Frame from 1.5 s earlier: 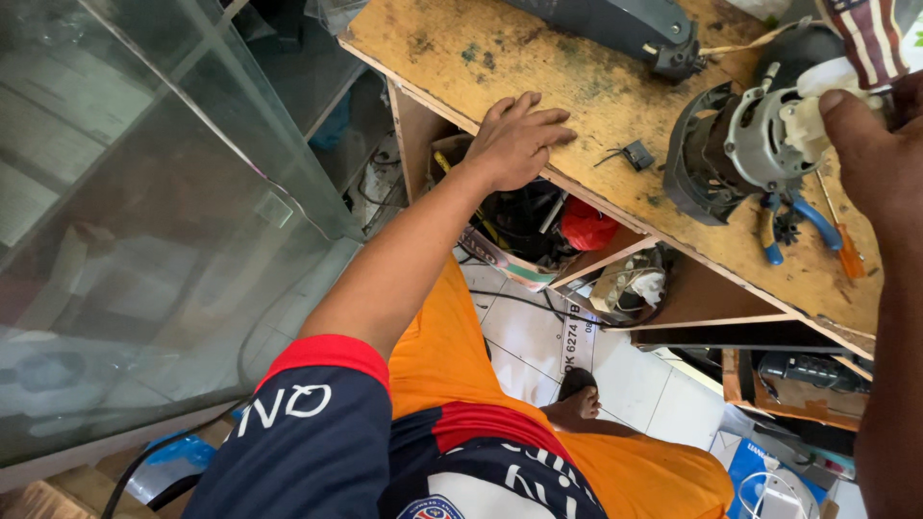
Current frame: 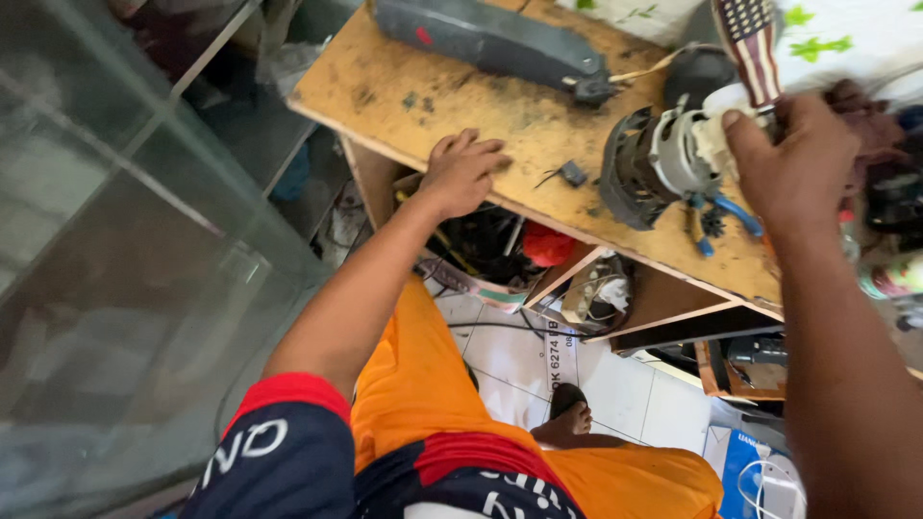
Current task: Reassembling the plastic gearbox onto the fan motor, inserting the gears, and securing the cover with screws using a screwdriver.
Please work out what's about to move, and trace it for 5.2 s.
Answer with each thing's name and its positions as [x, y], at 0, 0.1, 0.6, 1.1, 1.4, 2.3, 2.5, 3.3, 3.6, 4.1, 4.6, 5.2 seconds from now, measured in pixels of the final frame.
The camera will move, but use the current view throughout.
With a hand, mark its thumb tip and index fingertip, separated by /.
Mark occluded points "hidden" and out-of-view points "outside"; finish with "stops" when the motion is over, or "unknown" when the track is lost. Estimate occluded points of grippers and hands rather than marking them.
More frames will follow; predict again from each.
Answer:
fan motor with white plastic gearbox: [666, 159] [678, 158] [687, 170] [651, 138] [653, 135] [660, 147] stops
screwdriver with American flag handle: [763, 95] [777, 106] [793, 154] [741, 140] [748, 147] [735, 177] [730, 176] [726, 188] [765, 202] [690, 370] [665, 415] [822, 251]
small black capacitor: [571, 173] [571, 173] [571, 173] [571, 173] [571, 173] [571, 173] [567, 161] [569, 173] [572, 169] [611, 176] [641, 236] [564, 277]
left hand: [493, 179]/[514, 163] [515, 182]/[528, 154] [651, 210]/[630, 194] [611, 181]/[601, 148] [612, 177]/[604, 140] [577, 172]/[582, 122] [561, 185]/[568, 145] [566, 195]/[572, 169] [571, 192]/[571, 167] [610, 199]/[614, 167] [636, 254]/[638, 234] [560, 285]/[561, 274]
right hand: [731, 118]/[769, 146] [746, 130]/[778, 165] [759, 175]/[760, 189] [713, 161]/[727, 170] [710, 167]/[728, 173] [688, 197]/[704, 202] [687, 198]/[702, 204] [700, 212]/[697, 222] [733, 232]/[728, 231] [701, 346]/[699, 328] [671, 408]/[674, 395] [805, 260]/[806, 255]

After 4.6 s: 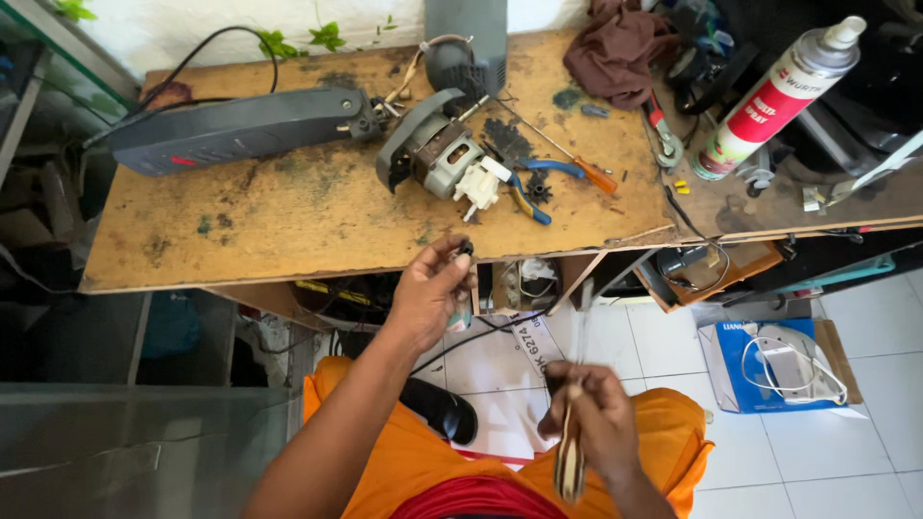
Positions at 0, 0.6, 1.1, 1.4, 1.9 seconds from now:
screwdriver with American flag handle: [573, 404] [644, 168] [669, 171] [657, 170] [633, 167]
small black capacitor: [461, 251] [428, 315] [422, 328] stops
left hand: [468, 269]/[465, 245] [425, 327]/[431, 310] [417, 340]/[422, 326] [419, 342]/[424, 328] [427, 349]/[428, 332]
right hand: [575, 393]/[573, 379] [633, 184]/[635, 177] [650, 183]/[645, 179] [635, 183]/[632, 176] [616, 179]/[622, 177]

